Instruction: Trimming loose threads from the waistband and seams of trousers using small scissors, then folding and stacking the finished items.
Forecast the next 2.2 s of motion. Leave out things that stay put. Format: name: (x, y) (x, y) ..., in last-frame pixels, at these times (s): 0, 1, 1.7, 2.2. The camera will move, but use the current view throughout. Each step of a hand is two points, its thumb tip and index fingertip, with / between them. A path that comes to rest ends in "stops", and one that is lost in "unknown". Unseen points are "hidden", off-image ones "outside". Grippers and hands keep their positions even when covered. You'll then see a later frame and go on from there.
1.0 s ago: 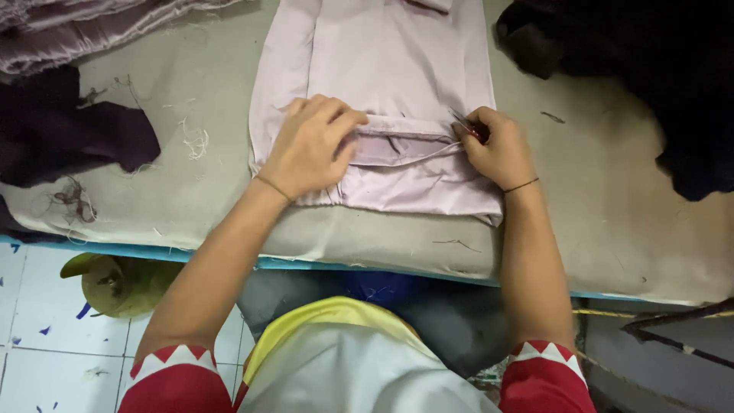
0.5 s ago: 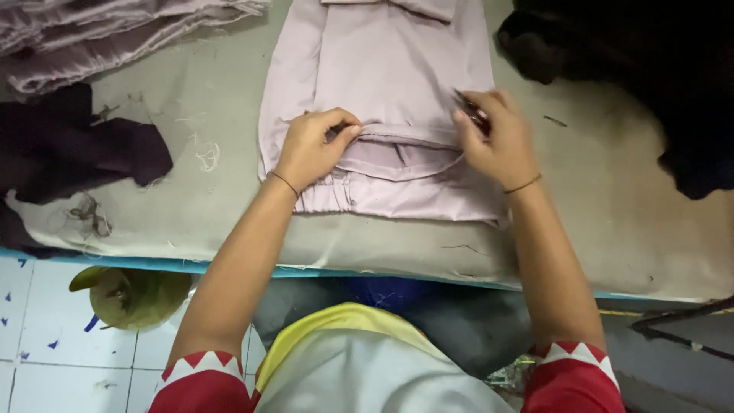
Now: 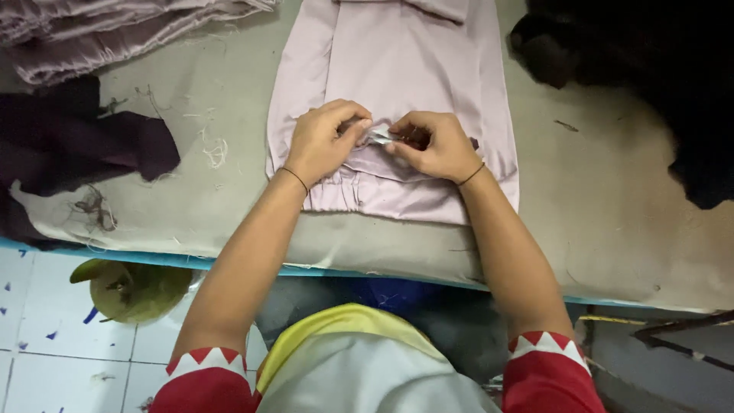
left hand: (367, 123)/(371, 117) (373, 127)/(375, 123) (370, 123)/(375, 119) (470, 407)/(527, 399)

